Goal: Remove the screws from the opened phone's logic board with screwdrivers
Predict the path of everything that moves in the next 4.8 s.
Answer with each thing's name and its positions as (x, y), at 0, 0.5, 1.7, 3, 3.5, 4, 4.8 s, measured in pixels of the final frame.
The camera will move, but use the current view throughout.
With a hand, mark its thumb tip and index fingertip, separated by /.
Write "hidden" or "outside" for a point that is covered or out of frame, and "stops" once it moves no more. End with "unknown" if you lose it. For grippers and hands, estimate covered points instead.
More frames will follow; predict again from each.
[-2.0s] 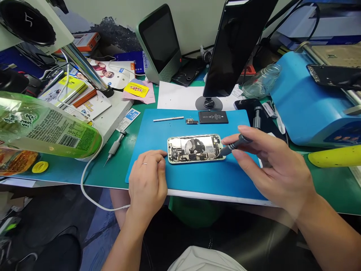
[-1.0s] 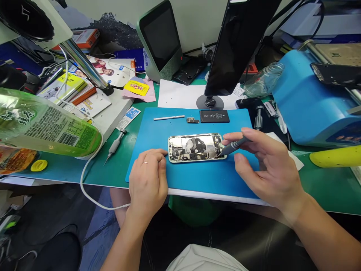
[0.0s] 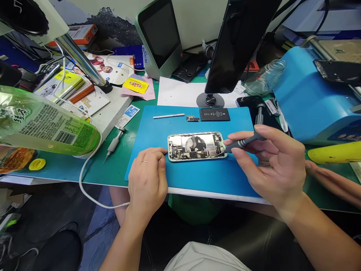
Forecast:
gray precision screwdriver: (243, 142) (264, 128) (261, 116) (274, 117) (262, 121) stops
left hand: (161, 158)/(166, 161) (161, 158)/(166, 162) (232, 133)/(226, 125) (206, 132)/(200, 127) (214, 170)/(213, 153) (220, 171)/(215, 154) (225, 158)/(216, 152)
right hand: (234, 155)/(254, 123) (251, 135)/(276, 98) (266, 111)/(260, 101) (273, 110)/(275, 95) (256, 119)/(266, 93) (258, 120)/(268, 95) (259, 119)/(268, 95)

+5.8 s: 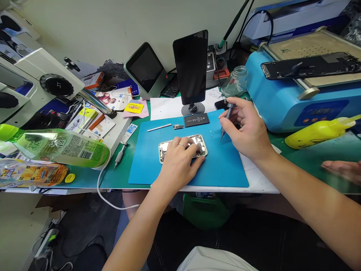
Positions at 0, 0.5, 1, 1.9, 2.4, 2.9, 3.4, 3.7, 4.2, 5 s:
gray precision screwdriver: (226, 120) (227, 120) (227, 120) (228, 120) (230, 118) (230, 122) (227, 140) (226, 150) (221, 147) (225, 149)
left hand: (202, 154)/(198, 153) (201, 155)/(198, 153) (199, 153)/(199, 156) (186, 146)/(187, 149) (162, 137)/(158, 132) (174, 158)/(170, 139) (188, 159)/(188, 137) (187, 157)/(187, 137) (188, 158)/(190, 137) (196, 161)/(200, 140)
right hand: (220, 119)/(224, 99) (222, 119)/(225, 99) (221, 119)/(225, 99) (221, 119)/(225, 99) (224, 115)/(230, 95) (216, 122)/(218, 110) (211, 134)/(213, 126) stops

